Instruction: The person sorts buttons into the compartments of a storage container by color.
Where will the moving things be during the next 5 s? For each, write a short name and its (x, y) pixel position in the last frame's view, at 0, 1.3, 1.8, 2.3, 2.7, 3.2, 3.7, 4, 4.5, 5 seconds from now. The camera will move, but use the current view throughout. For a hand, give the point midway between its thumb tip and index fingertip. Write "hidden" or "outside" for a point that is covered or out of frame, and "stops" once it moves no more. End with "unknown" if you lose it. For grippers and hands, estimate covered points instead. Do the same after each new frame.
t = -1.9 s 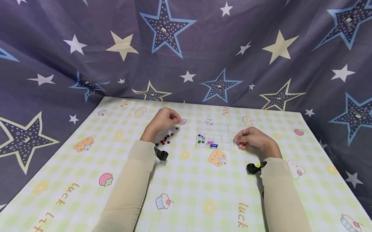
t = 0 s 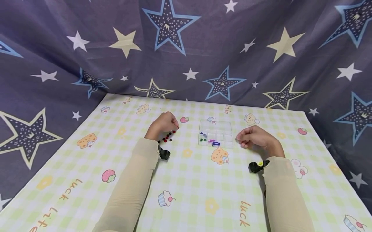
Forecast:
red button: (178, 127) (208, 128) (210, 135) stops
left hand: (173, 129) (202, 129) (203, 130) (202, 128) (195, 125) (181, 125) (170, 129) stops

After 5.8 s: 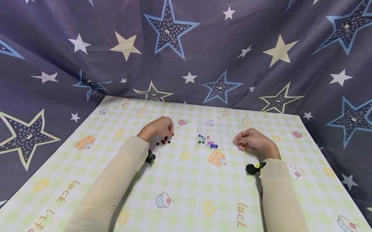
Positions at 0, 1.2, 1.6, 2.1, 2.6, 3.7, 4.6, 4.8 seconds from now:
red button: (173, 135) (195, 127) (202, 129) (208, 131) (209, 138) stops
left hand: (167, 135) (189, 128) (196, 129) (202, 132) (201, 132) (167, 134) (160, 139) (160, 140)

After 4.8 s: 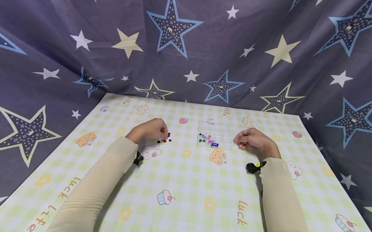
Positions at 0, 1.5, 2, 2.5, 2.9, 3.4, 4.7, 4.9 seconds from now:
red button: (167, 138) (185, 132) (197, 130) (204, 130) (209, 132) (212, 135) stops
left hand: (162, 138) (180, 131) (191, 130) (197, 130) (203, 131) (203, 130) (165, 136) (161, 138)

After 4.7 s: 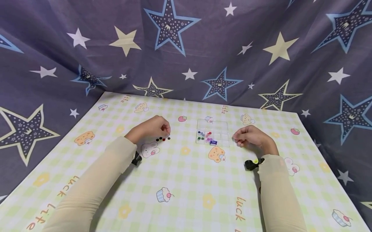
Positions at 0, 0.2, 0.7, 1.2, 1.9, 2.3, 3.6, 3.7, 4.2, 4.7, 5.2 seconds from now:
red button: (164, 139) (164, 139) (163, 140) (163, 140) (177, 133) (190, 129) (209, 133) stops
left hand: (164, 134) (160, 136) (159, 139) (158, 140) (171, 134) (183, 129) (199, 128) (197, 127) (181, 126) (165, 129) (163, 131)

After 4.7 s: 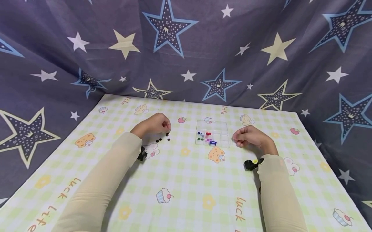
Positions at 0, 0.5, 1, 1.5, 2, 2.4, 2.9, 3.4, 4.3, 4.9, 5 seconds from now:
dark brown button: hidden (168, 133) (169, 135) (169, 136) (169, 137) (169, 136) (180, 132) (195, 131) (218, 137) hidden hidden
left hand: (165, 131) (162, 133) (162, 133) (164, 135) (163, 137) (163, 137) (174, 132) (189, 131) (211, 136) (201, 134) (196, 133)

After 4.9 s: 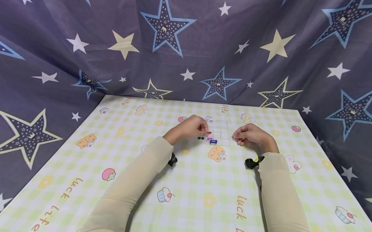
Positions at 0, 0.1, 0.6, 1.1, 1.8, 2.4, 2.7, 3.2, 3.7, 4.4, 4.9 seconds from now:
dark brown button: (169, 139) (169, 139) (169, 139) (169, 139) (171, 139) (170, 139) (178, 135) (196, 131) (210, 133) (219, 135) (218, 139)
left hand: (201, 133) (196, 132) (174, 134) (163, 138) (165, 139) (164, 139) (172, 135) (190, 130) (203, 133) (212, 134) (211, 133)

